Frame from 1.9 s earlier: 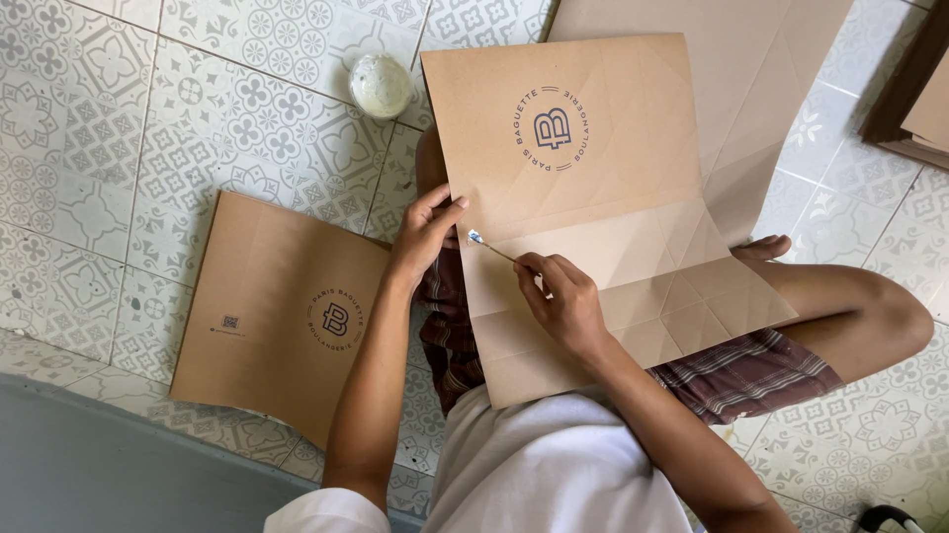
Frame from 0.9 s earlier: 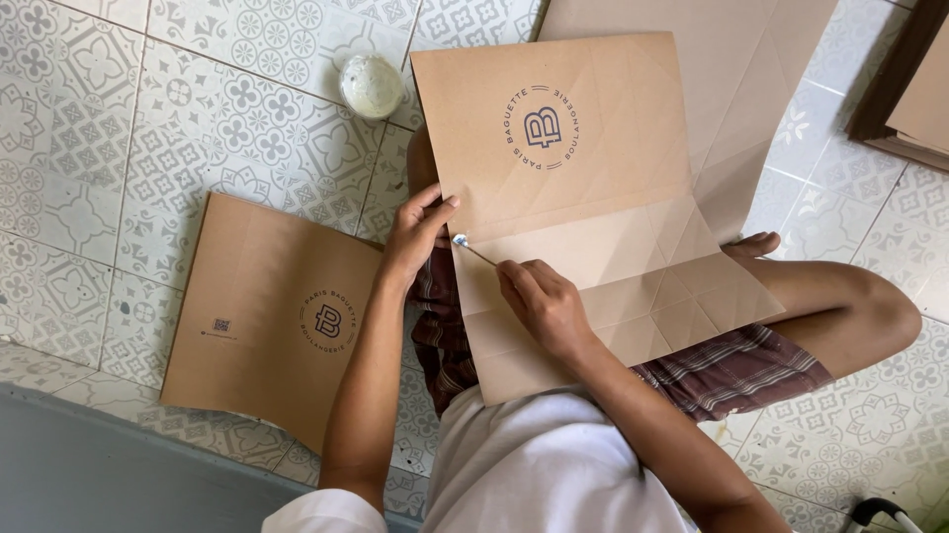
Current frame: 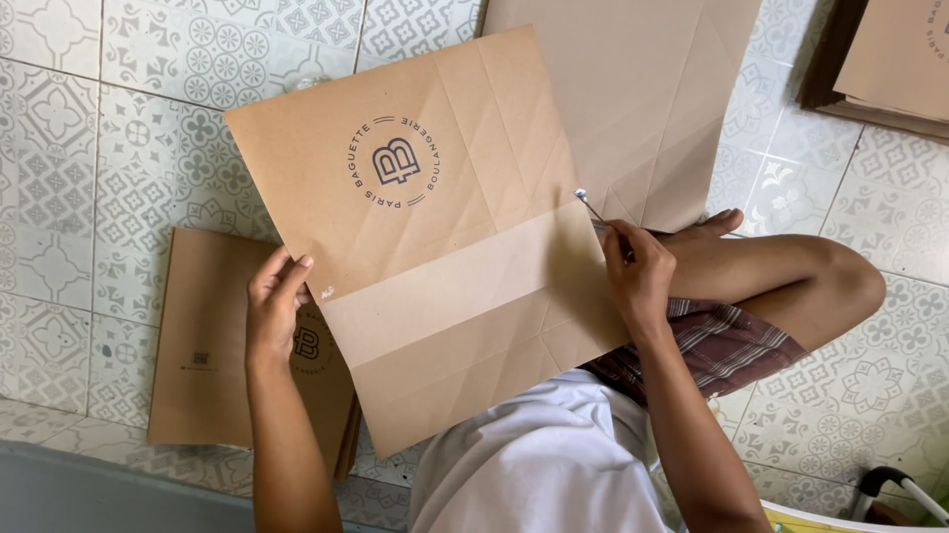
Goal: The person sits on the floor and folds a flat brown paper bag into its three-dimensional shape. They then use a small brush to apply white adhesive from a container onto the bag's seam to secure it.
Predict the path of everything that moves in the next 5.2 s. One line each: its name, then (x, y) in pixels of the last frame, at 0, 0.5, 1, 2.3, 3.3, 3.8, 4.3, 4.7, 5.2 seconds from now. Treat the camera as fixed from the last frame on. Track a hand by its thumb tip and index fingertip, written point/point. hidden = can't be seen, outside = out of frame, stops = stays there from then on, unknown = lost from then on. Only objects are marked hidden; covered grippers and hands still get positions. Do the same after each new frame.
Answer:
brown paper bag with logo: (448, 246) (449, 247) (451, 244) (524, 196) stops
small blue-tipped glue brush: (602, 219) (599, 215) (580, 213) (475, 272) (467, 270) (467, 274) (493, 258) (488, 261) (458, 277)
left hand: (307, 261)/(299, 239) (311, 262)/(304, 240) (311, 263)/(301, 237) (409, 214)/(412, 208) (415, 222)/(414, 210) stops
right hand: (611, 227)/(610, 219) (608, 223)/(604, 216) (591, 222)/(588, 215) (493, 286)/(486, 279) (481, 287)/(476, 281) (480, 290)/(472, 283) (505, 278)/(502, 268) (498, 283)/(493, 275) (468, 296)/(463, 291)

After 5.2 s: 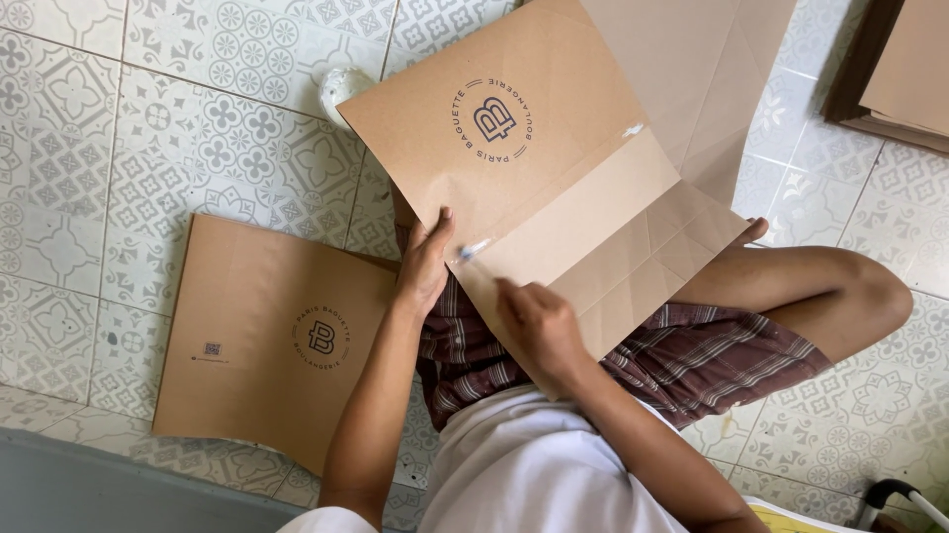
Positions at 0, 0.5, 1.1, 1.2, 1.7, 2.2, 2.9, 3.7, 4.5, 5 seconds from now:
brown paper bag with logo: (550, 197) (551, 195) (549, 198) (547, 200) (546, 200) (545, 199) (528, 206) (483, 238) (498, 227) (504, 225)
small blue-tipped glue brush: (492, 275) (485, 280) (478, 291) (491, 281) (484, 288) (505, 272) (583, 228) (625, 204) (580, 219) (580, 221)
left hand: (447, 222)/(444, 205) (448, 222)/(447, 207) (440, 224)/(444, 215) (452, 222)/(450, 224) (458, 228)/(465, 230) (454, 229)/(456, 235) (423, 231)/(424, 216) (367, 250)/(360, 250) (387, 247)/(381, 241) (393, 245)/(385, 236)
right hand: (501, 295)/(497, 290) (497, 300)/(491, 295) (486, 303)/(484, 297) (505, 299)/(501, 293) (493, 301)/(489, 293) (516, 293)/(511, 285) (595, 245)/(590, 238) (635, 210)/(628, 207) (590, 229)/(585, 224) (590, 234)/(585, 228)

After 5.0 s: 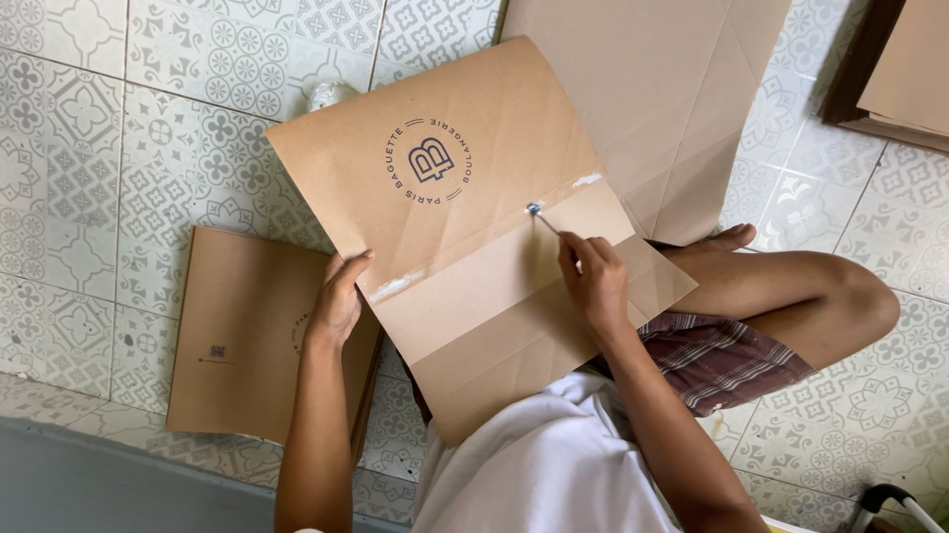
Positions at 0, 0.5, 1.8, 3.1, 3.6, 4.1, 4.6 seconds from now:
brown paper bag with logo: (483, 237) (513, 218) stops
small blue-tipped glue brush: (558, 232) (548, 235) (507, 257) (491, 272) (494, 270) (469, 282) (526, 244)
left hand: (373, 260)/(367, 249) (402, 249)/(399, 227) (408, 252)/(405, 234) (415, 248)/(416, 240) (415, 249)/(414, 232) (410, 252)/(408, 237) (407, 253)/(405, 236)
right hand: (568, 245)/(563, 239) (560, 250)/(555, 246) (515, 278)/(512, 270) (501, 291)/(496, 283) (505, 295)/(500, 285) (484, 300)/(476, 292) (533, 263)/(528, 254)

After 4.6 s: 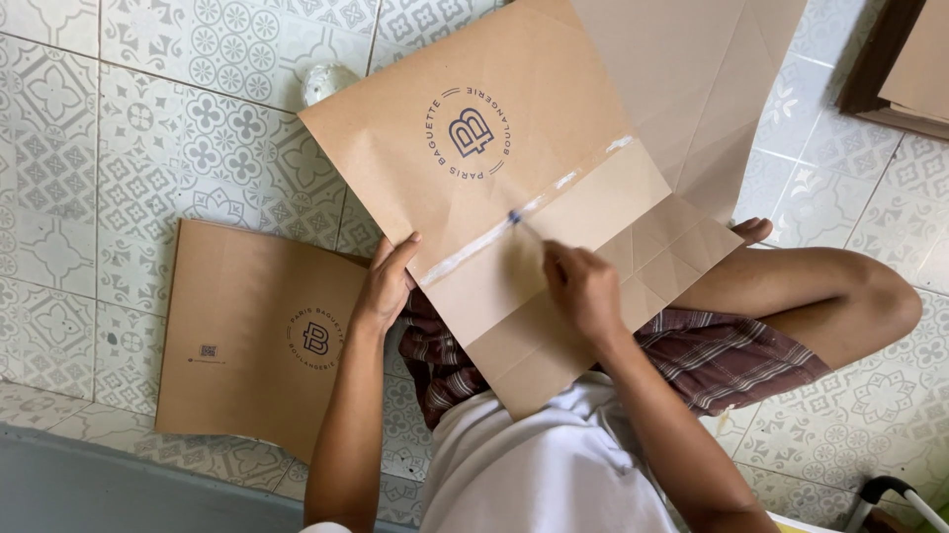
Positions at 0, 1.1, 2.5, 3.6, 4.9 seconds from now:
brown paper bag with logo: (528, 207) (484, 230) (465, 251) (460, 251) (431, 267)
small blue-tipped glue brush: (540, 238) (605, 221) (517, 256) (547, 238) (555, 238)
left hand: (411, 247)/(409, 228) (360, 248)/(362, 224) (334, 285)/(337, 261) (327, 292)/(326, 271) (285, 316)/(286, 294)
right hand: (546, 259)/(542, 250) (616, 229)/(612, 228) (528, 273)/(524, 266) (557, 254)/(552, 246) (561, 252)/(559, 246)

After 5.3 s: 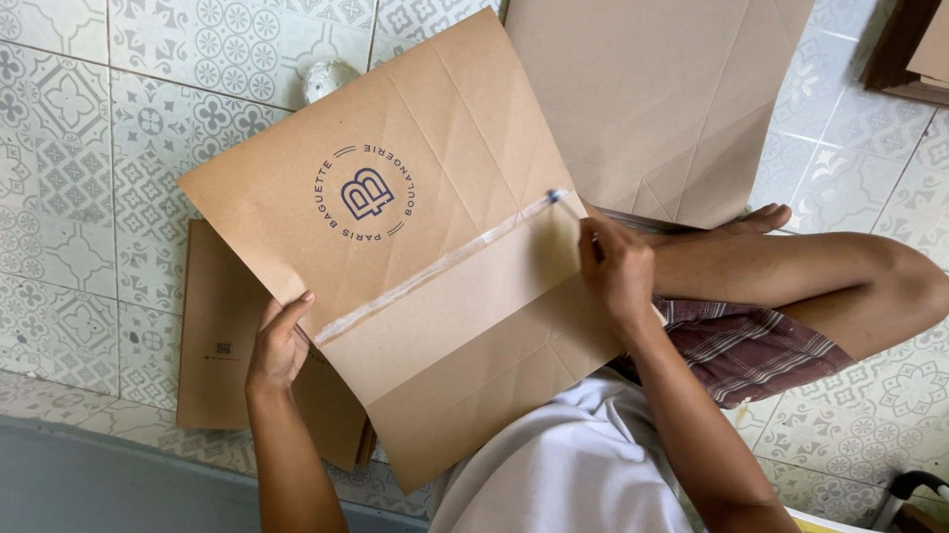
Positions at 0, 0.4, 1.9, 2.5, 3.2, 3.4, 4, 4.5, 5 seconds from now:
brown paper bag with logo: (437, 261) (432, 265) (457, 258) stops
small blue-tipped glue brush: (577, 218) (582, 221) (581, 217) (582, 219) (554, 236) (584, 216) (581, 224) (636, 198) (613, 200)
left hand: (292, 310)/(292, 289) (285, 311)/(287, 295) (564, 164)/(549, 162) (560, 171)/(551, 164) (556, 173)/(550, 165) (559, 171)/(552, 163) (557, 171)/(553, 162) (553, 171)/(546, 168) (558, 167)/(558, 166)
right hand: (584, 232)/(581, 224) (590, 228)/(586, 222) (595, 233)/(588, 228) (591, 240)/(586, 226) (565, 254)/(559, 246) (588, 235)/(584, 230) (587, 243)/(584, 237) (641, 216)/(639, 209) (617, 214)/(616, 208)

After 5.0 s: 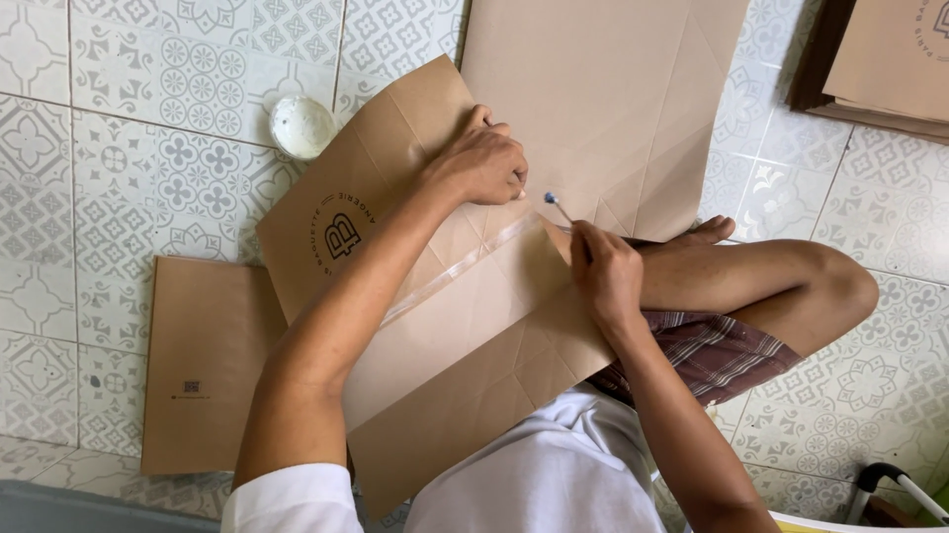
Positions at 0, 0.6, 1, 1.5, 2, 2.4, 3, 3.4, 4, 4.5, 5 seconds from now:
brown paper bag with logo: (429, 284) (444, 276) (447, 273) (451, 270) (448, 270) (450, 269) (449, 267) (449, 269) (457, 260) (442, 274) (458, 260)
small blue-tipped glue brush: (571, 221) (503, 266) (502, 270) (541, 236) (500, 268) (499, 268) (537, 231) (523, 243) (552, 234) (513, 246) (525, 250)
left hand: (519, 192)/(519, 190) (529, 171)/(520, 172) (534, 171)/(522, 171) (539, 170)/(525, 169) (532, 169)/(522, 173) (535, 171)/(524, 169) (537, 163)/(526, 166) (539, 170)/(527, 167) (541, 176)/(553, 129) (266, 309)/(260, 315) (344, 302)/(341, 280)
right hand: (575, 234)/(574, 228) (513, 279)/(507, 270) (511, 282)/(506, 274) (557, 249)/(546, 242) (510, 278)/(506, 274) (512, 279)/(501, 277) (548, 249)/(535, 247) (535, 253)/(530, 250) (568, 248)/(562, 238) (527, 257)/(522, 251) (542, 258)/(532, 253)

